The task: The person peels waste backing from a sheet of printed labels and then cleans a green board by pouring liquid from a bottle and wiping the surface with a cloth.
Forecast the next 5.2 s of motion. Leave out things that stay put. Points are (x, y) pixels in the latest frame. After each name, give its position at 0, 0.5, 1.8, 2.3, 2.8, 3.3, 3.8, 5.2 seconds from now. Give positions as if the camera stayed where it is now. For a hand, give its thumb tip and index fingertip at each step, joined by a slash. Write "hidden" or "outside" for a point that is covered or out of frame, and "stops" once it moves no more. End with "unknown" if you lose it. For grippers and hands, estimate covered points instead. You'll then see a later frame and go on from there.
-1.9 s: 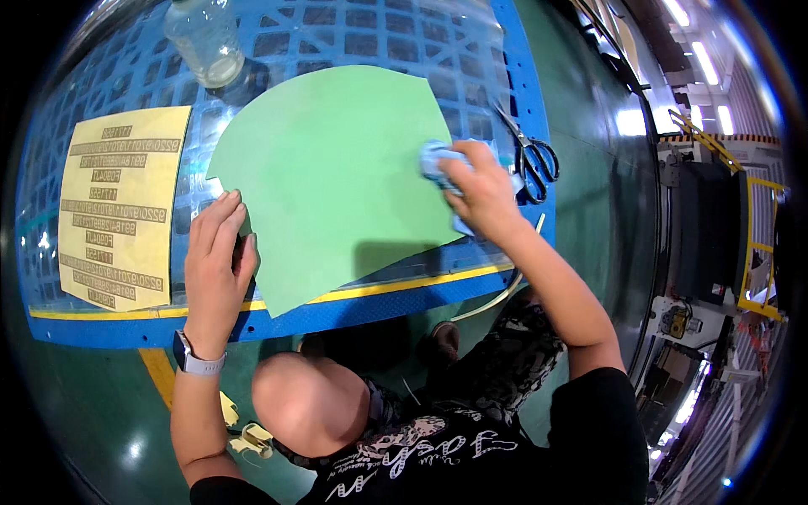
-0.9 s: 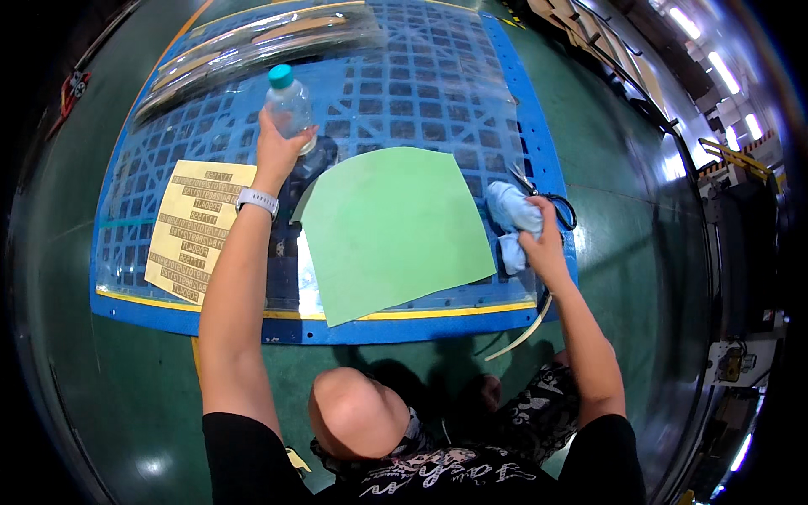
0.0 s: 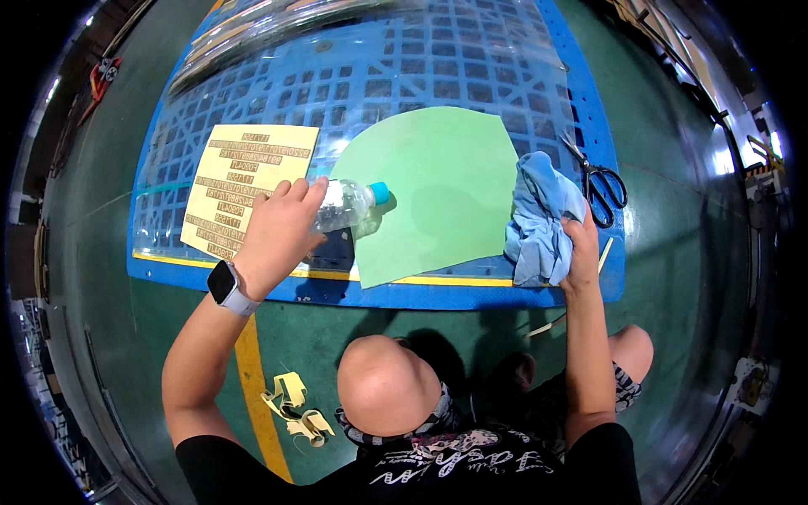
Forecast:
light blue cloth: (542, 218) (537, 221) (393, 197) (391, 240) (402, 287) (412, 314) (342, 203) (367, 219)
clear plastic bottle with teal cap: (341, 205) (349, 193) (317, 98) (316, 107) stops
green board with curved edge: (432, 192) (432, 192) (432, 192) (435, 194) (440, 194) (427, 197) (439, 200) (457, 192)
left hand: (315, 238)/(324, 183) (315, 225)/(328, 170) (359, 124)/(319, 103) (348, 163)/(319, 145) (345, 173)/(336, 166) (330, 176)/(321, 174) (360, 293)/(360, 277) (402, 318)/(407, 292)
right hand: (563, 219)/(558, 188) (553, 221)/(552, 188) (416, 215)/(387, 193) (418, 255)/(387, 235) (428, 303)/(398, 283) (441, 310)/(412, 293) (361, 208)/(349, 190) (390, 209)/(374, 184)

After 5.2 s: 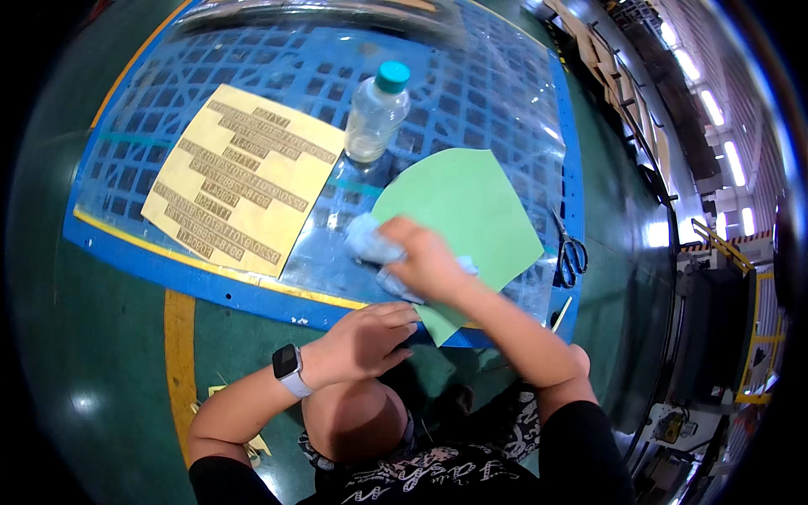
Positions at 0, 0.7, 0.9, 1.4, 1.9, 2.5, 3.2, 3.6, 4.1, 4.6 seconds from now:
light blue cloth: (375, 244) (376, 224) (432, 212) (448, 212) (423, 214) (376, 216) (479, 189) (431, 202) (507, 251) (494, 270)
left hand: (406, 351)/(416, 327) (405, 353)/(416, 330) (404, 356)/(420, 331) (397, 342)/(410, 320) (369, 310)/(376, 289) (368, 308)/(379, 283) (373, 308)/(380, 283) (377, 305)/(383, 281) (370, 297)/(379, 278) (464, 291)/(459, 283)
right hand: (401, 240)/(393, 211) (388, 249)/(383, 224) (428, 202)/(428, 184) (435, 190)/(438, 170) (416, 199)/(417, 176) (390, 229)/(383, 213) (493, 205)/(482, 187) (453, 221)/(431, 201) (524, 229)/(507, 200) (517, 260)/(513, 223)

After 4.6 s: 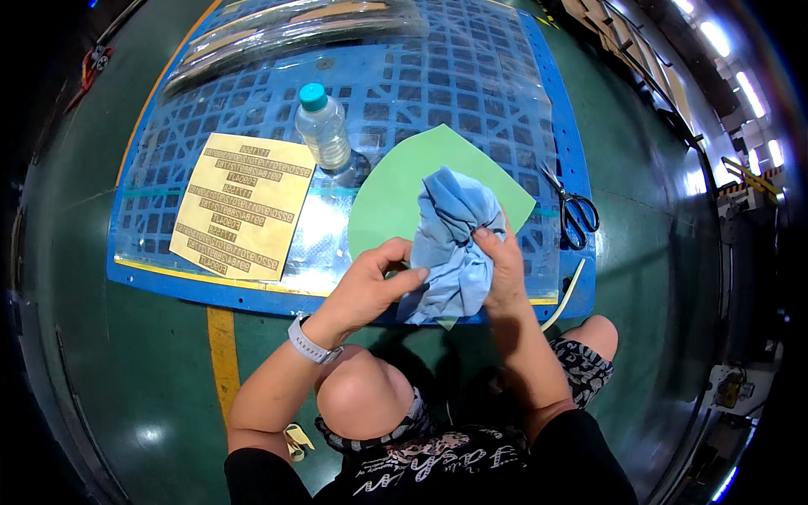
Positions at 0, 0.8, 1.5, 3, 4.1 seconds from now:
light blue cloth: (453, 242) (475, 245) (357, 256) (415, 286) (389, 296)
green board with curved edge: (433, 208) (433, 208) (449, 210) (417, 218) (415, 221)
left hand: (423, 268)/(423, 260) (446, 277)/(442, 249) (353, 274)/(336, 234) (434, 332)/(456, 307) (407, 324)/(421, 295)
right hand: (474, 227)/(467, 191) (510, 221)/(498, 204) (407, 280)/(407, 260) (497, 198)/(493, 179) (505, 204)/(498, 184)

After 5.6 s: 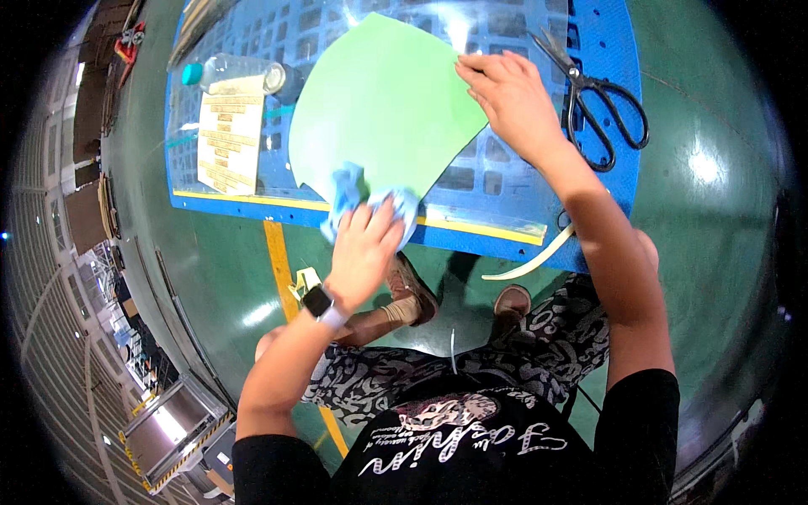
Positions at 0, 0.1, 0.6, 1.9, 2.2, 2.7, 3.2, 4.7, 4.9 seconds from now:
light blue cloth: (366, 203) (349, 207) (373, 196) (366, 156) (341, 210) (358, 289) (338, 271) (351, 235) (404, 189)
green board with curved edge: (383, 116) (377, 120) (379, 114) (371, 126) (380, 129) (370, 139) (385, 130) (315, 137) (315, 137)
left hand: (386, 236)/(397, 215) (366, 228)/(378, 204) (390, 224)/(402, 201) (386, 203)/(393, 182) (346, 233)/(355, 213) (359, 311)/(367, 292) (323, 273)/(308, 250) (323, 231)/(319, 197) (261, 153)/(258, 136)
right hand: (474, 91)/(459, 67) (474, 92)/(459, 69) (476, 92)/(457, 71) (466, 107)/(453, 85) (471, 97)/(459, 76) (467, 98)/(455, 76) (475, 67)/(483, 60) (362, 236)/(358, 181) (422, 160)/(427, 117)

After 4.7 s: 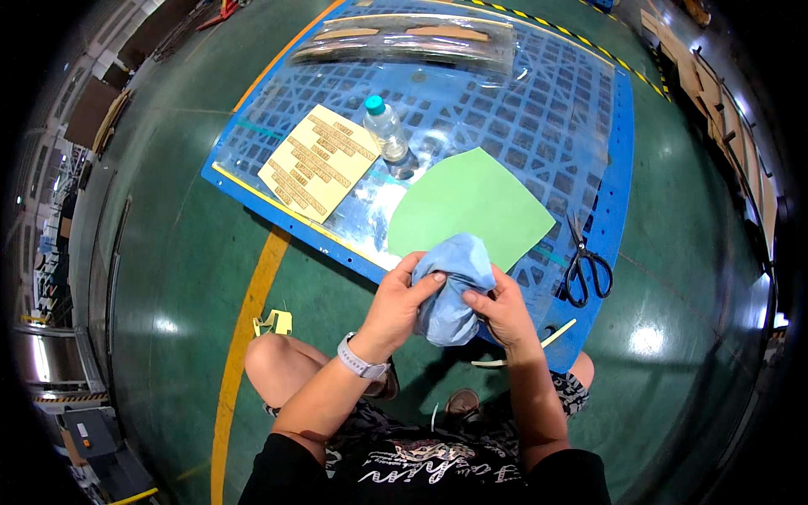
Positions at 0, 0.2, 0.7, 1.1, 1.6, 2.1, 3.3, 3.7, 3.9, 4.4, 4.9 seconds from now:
light blue cloth: (452, 288) (489, 276) (509, 253) (498, 258) (503, 263) (524, 205) (465, 209) (472, 213) (489, 206) (477, 163) (452, 172)
clear plastic bottle with teal cap: (385, 129) (385, 129) (385, 129) (385, 129) (385, 129) (385, 129) (404, 160) (410, 165) (429, 160) (416, 115) (403, 135)
left hand: (445, 276)/(441, 255) (403, 201)/(390, 185) (487, 283)/(489, 253) (455, 247)/(477, 225) (483, 254)/(482, 236) (401, 146)/(359, 119) (400, 161)/(433, 149) (399, 176)/(433, 149) (422, 180)/(441, 132) (435, 131)/(409, 102) (402, 152)/(397, 150)
right hand: (464, 291)/(463, 259) (514, 264)/(518, 243) (543, 249)/(536, 229) (512, 289)/(510, 251) (516, 288)/(515, 251) (528, 219)/(549, 188) (477, 212)/(481, 196) (485, 217)/(488, 202) (504, 210)/(510, 193) (480, 189)/(480, 167) (454, 195)/(452, 173)

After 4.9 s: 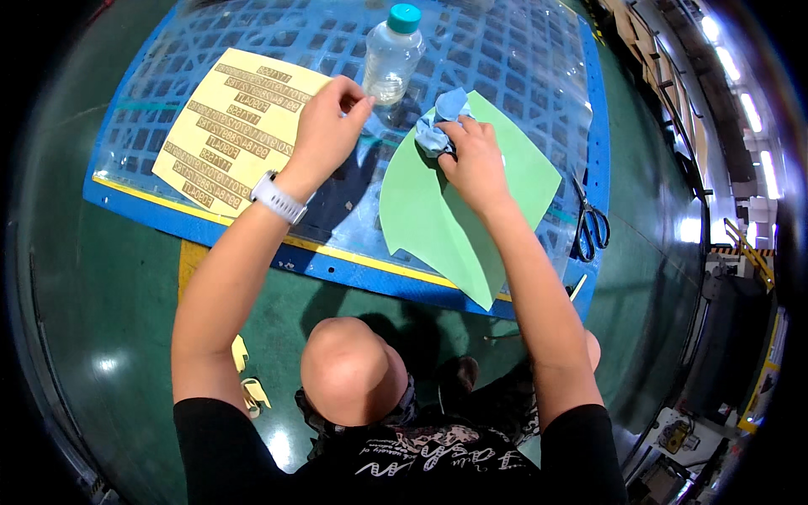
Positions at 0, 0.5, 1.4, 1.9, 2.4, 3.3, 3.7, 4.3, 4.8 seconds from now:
light blue cloth: (441, 124) (383, 220) (390, 218) (411, 259) (421, 306) (512, 308) (496, 291) (511, 337) (499, 338)
green board with curved edge: (466, 196) (463, 202) (455, 210) (448, 210) (451, 218) (444, 221) stops
left hand: (375, 100)/(363, 98) (473, 104)/(449, 112) (448, 123)/(426, 123) (443, 123)/(419, 120) (432, 127)/(412, 128) (393, 144)/(402, 136) (386, 148)/(400, 140) (378, 147)/(402, 139) (377, 146)/(402, 140)
right hand: (445, 154)/(440, 126) (399, 231)/(389, 210) (413, 251)/(387, 231) (436, 284)/(415, 266) (444, 317)/(426, 310) (535, 319)/(518, 307) (518, 314)/(501, 303) (527, 348)/(517, 341) (526, 344)/(513, 340)

